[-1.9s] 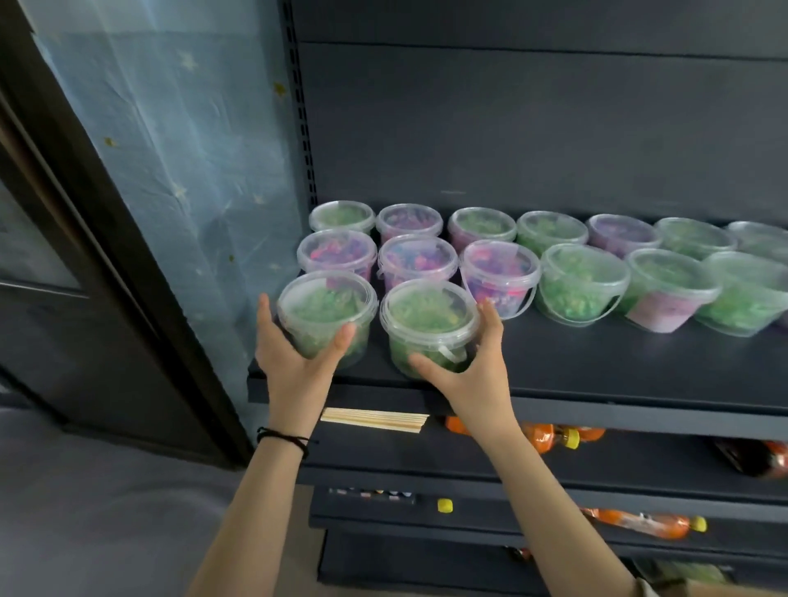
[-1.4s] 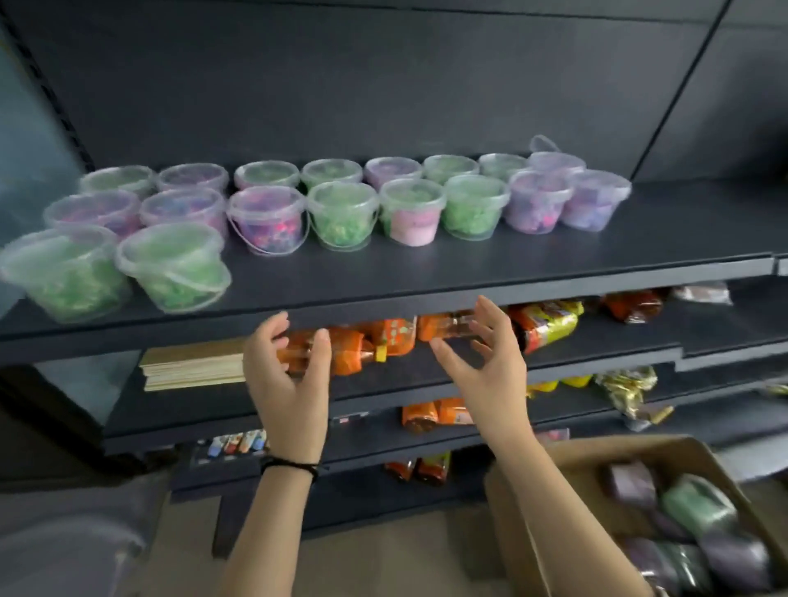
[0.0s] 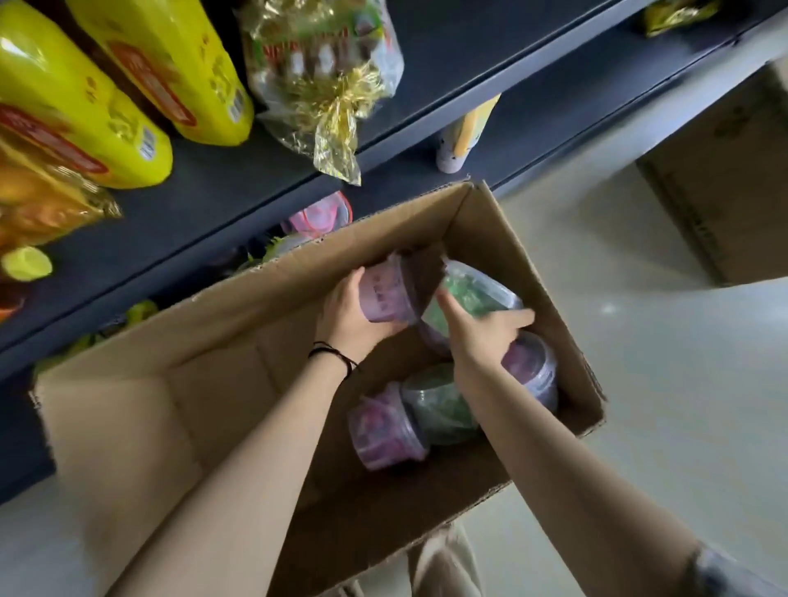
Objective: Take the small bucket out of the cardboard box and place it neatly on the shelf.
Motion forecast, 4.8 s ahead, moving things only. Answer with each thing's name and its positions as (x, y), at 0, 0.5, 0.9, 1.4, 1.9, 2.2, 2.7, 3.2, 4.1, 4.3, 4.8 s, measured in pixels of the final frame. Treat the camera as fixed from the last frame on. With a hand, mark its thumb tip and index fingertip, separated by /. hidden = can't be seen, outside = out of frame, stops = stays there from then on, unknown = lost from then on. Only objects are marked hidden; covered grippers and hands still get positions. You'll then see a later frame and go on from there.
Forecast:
small labeled bucket of pink and purple pods: (387, 292) (369, 313) (284, 328) hidden hidden hidden hidden hidden hidden hidden hidden
small clear bucket of green pods: (468, 304) (463, 308) (444, 291) hidden hidden hidden hidden hidden hidden hidden hidden
left hand: (406, 326)/(360, 272) (392, 342)/(339, 308) (320, 335)/(245, 329) unknown
right hand: (442, 286)/(519, 308) (430, 298)/(506, 285) (397, 311)/(495, 228) unknown

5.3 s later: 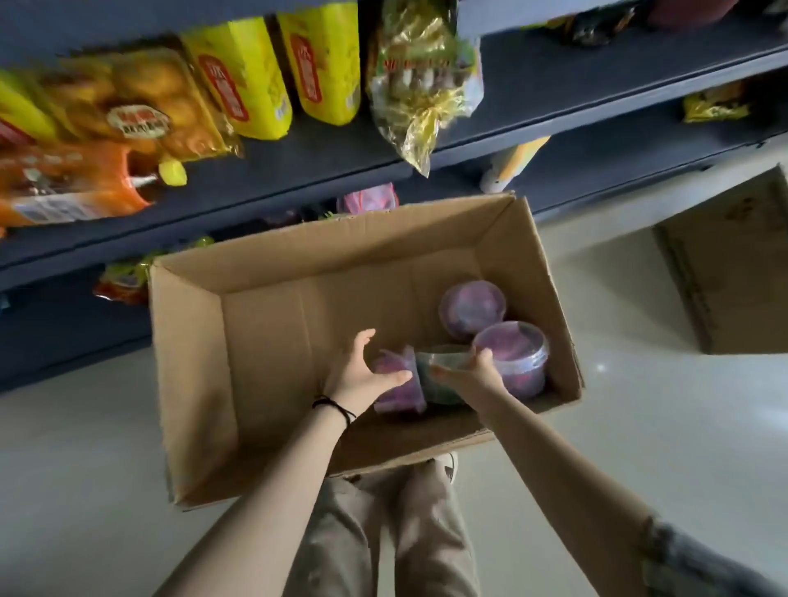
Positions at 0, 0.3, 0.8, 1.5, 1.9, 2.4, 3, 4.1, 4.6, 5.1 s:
small labeled bucket of pink and purple pods: (399, 380) (396, 380) (345, 375) (336, 380) (314, 357) (86, 201) hidden hidden hidden hidden
small labeled bucket of green pods: (441, 373) (436, 366) (422, 364) (404, 364) (389, 350) (292, 194) hidden hidden hidden hidden
left hand: (410, 377)/(378, 333) (413, 407)/(392, 345) (366, 384)/(316, 354) (358, 378)/(324, 369) (337, 355)/(309, 341) (121, 189)/(72, 145) unknown
right hand: (428, 366)/(470, 352) (411, 368)/(456, 344) (404, 373)/(441, 342) (384, 382)/(429, 336) (363, 345)/(415, 322) (248, 189)/(365, 129) unknown

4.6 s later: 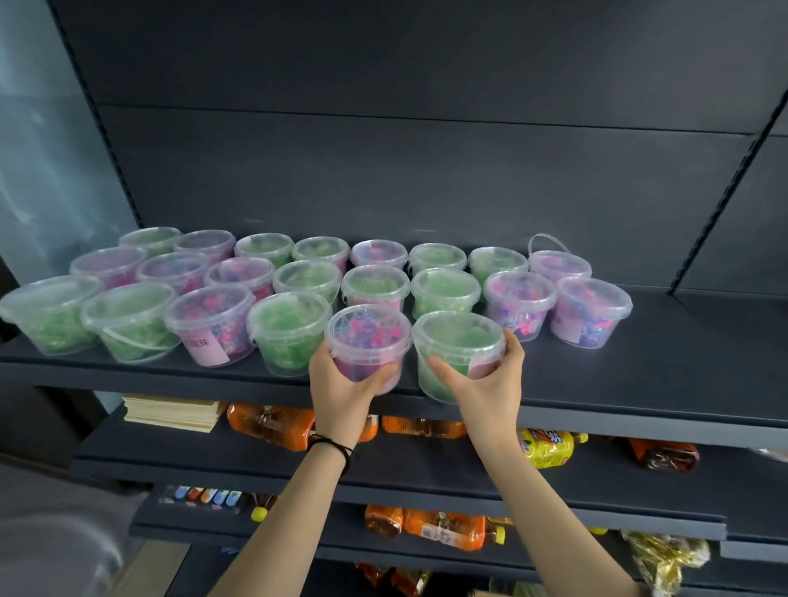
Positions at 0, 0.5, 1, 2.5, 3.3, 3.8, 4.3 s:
left hand: (400, 363)/(351, 329) (395, 350)/(352, 326) (405, 442)/(386, 417) outside outside outside outside
right hand: (428, 359)/(498, 324) (424, 355)/(492, 318) (511, 463)/(563, 427) outside outside outside outside

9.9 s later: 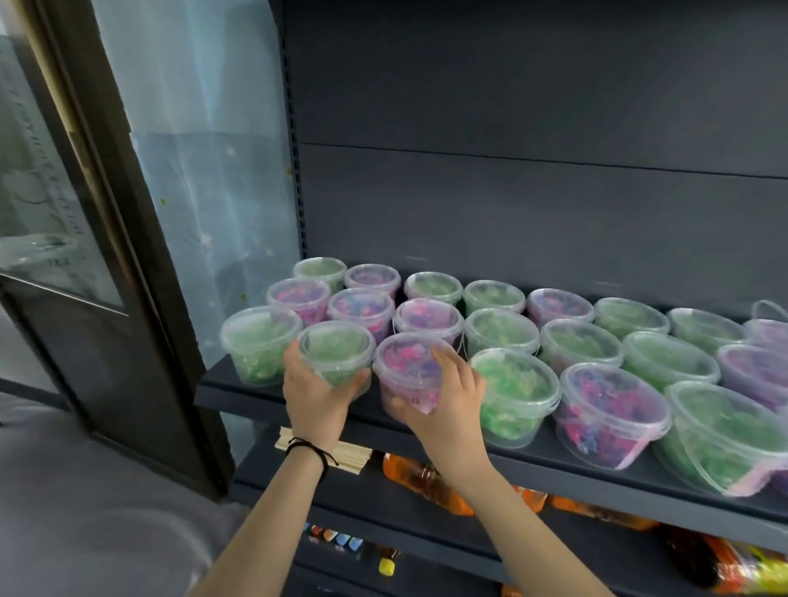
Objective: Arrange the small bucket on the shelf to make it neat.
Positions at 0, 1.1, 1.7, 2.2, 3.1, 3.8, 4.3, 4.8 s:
small clear bucket of green pods: (336, 357) (416, 314) (591, 306) stops
small labeled bucket of pink and purple pods: (412, 372) (412, 372) (412, 372) (393, 370) (380, 369) (365, 373) (337, 370) (323, 362)
small labeled bucket of pink and purple pods: (611, 415) (611, 415) (611, 415) (611, 415) (620, 430) (616, 440) (471, 466) (405, 384)
left hand: (375, 365)/(314, 335) (426, 337)/(386, 276) (522, 346)/(488, 299) (438, 359)/(396, 319) (417, 373)/(352, 338) (384, 378)/(339, 346) (349, 370)/(316, 342) (317, 368)/(313, 380)
right hand: (391, 399)/(430, 349) (399, 319)/(447, 286) (579, 300)/(638, 279) (584, 310)/(647, 294) (596, 430)/(681, 398) (569, 452)/(649, 435) (424, 493)/(501, 466) (376, 401)/(435, 370)

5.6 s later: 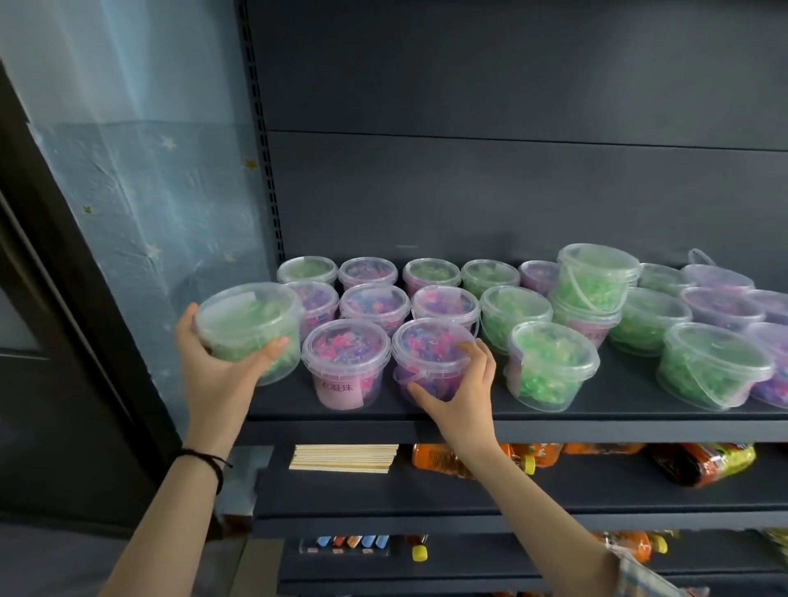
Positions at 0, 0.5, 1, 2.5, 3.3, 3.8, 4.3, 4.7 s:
small clear bucket of green pods: (250, 330) (467, 333) (680, 348) (632, 360) (647, 361) stops
small clear bucket of green pods: (550, 366) (550, 366) (550, 366) (550, 366) (559, 364) (569, 363) (581, 365) (581, 365)
small labeled bucket of pink and purple pods: (432, 359) (452, 396) (451, 356) (403, 360) stops
small clear bucket of purple and pink pods: (771, 364) (771, 364) (771, 364) (771, 364) (784, 360) outside (684, 440) (511, 398)
left hand: (284, 339)/(204, 301) (493, 357)/(434, 282) (479, 346)/(441, 324) (562, 376)/(501, 332) (579, 355)/(517, 321) (606, 352)/(524, 330) (624, 421)/(567, 360) (523, 413)/(484, 367)
right hand: (409, 384)/(454, 338) (477, 348)/(512, 286) (684, 364)/(721, 312) (624, 374)/(668, 336) (765, 371)/outside outside (678, 479)/(758, 417) (508, 441)/(565, 368)

